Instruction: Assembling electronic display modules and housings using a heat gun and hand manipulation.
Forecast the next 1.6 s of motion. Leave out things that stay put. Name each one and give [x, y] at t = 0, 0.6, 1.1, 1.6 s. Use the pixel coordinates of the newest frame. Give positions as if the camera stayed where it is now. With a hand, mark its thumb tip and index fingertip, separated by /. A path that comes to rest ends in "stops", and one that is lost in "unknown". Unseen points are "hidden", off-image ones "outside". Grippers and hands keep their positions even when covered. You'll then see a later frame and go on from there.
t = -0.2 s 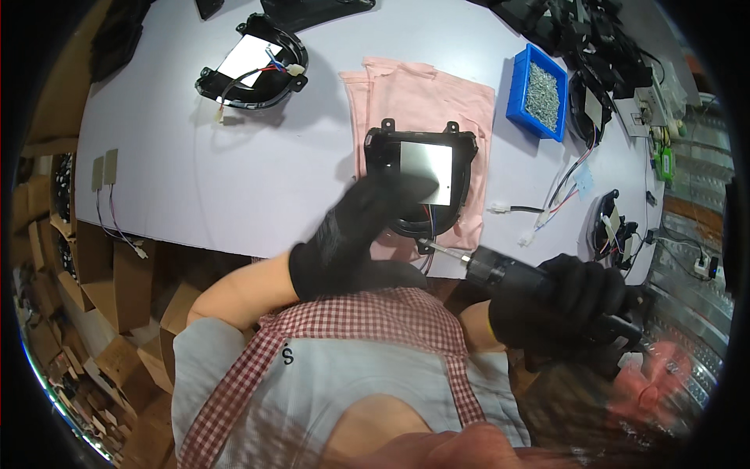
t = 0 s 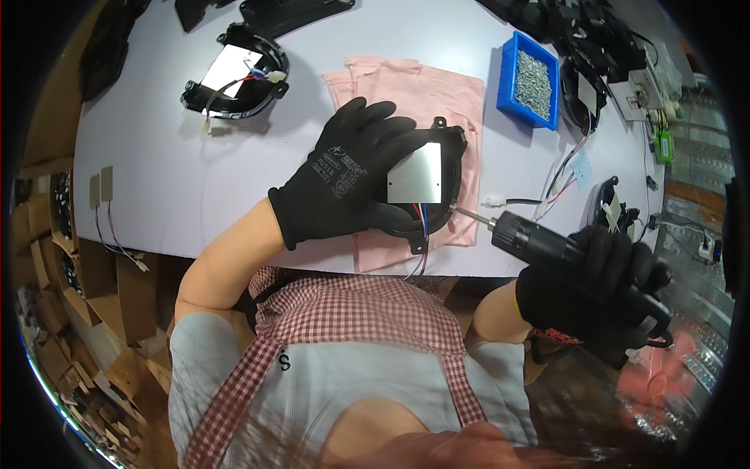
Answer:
black electric screwdriver: [568, 263] [578, 232] [582, 223] [571, 219]
left hand: [407, 223]/[427, 130] [398, 214]/[408, 149] [395, 211]/[417, 146] [399, 211]/[416, 151]
right hand: [640, 339]/[659, 282] [647, 324]/[667, 217] [635, 311]/[645, 191] [571, 287]/[556, 226]

